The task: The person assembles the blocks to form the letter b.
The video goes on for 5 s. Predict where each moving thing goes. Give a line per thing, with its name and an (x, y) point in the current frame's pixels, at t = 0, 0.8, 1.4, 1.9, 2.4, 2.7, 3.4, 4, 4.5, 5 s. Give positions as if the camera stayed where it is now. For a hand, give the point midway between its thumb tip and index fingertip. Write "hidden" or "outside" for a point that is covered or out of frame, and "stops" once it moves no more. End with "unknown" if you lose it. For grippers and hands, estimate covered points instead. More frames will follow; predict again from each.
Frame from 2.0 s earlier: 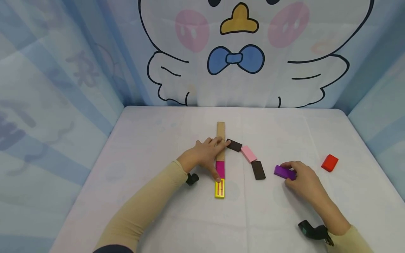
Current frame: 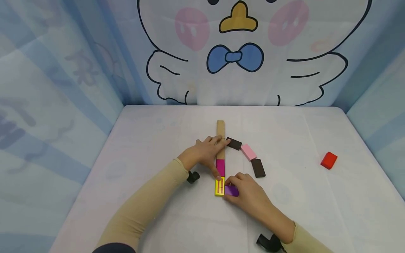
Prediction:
red block: (328, 160) (328, 160) (328, 161) (327, 161) (316, 167) (304, 172) (278, 184) (263, 190) (255, 186) (252, 185)
right hand: (226, 192) (229, 188) (306, 156) (330, 157) (320, 164) (310, 168) (283, 183) (268, 189) (261, 187) (258, 186)

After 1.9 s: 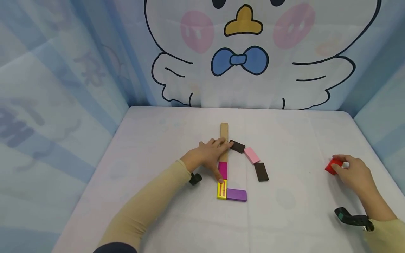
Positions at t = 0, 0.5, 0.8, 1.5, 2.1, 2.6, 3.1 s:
red block: (333, 166) (321, 172) (309, 176) (282, 188) (266, 194) (258, 190) (255, 189)
left hand: (230, 161) (230, 160) (228, 161) (224, 167) stops
right hand: (335, 162) (325, 169) (315, 173) (287, 188) (271, 193) (264, 191) (261, 190)

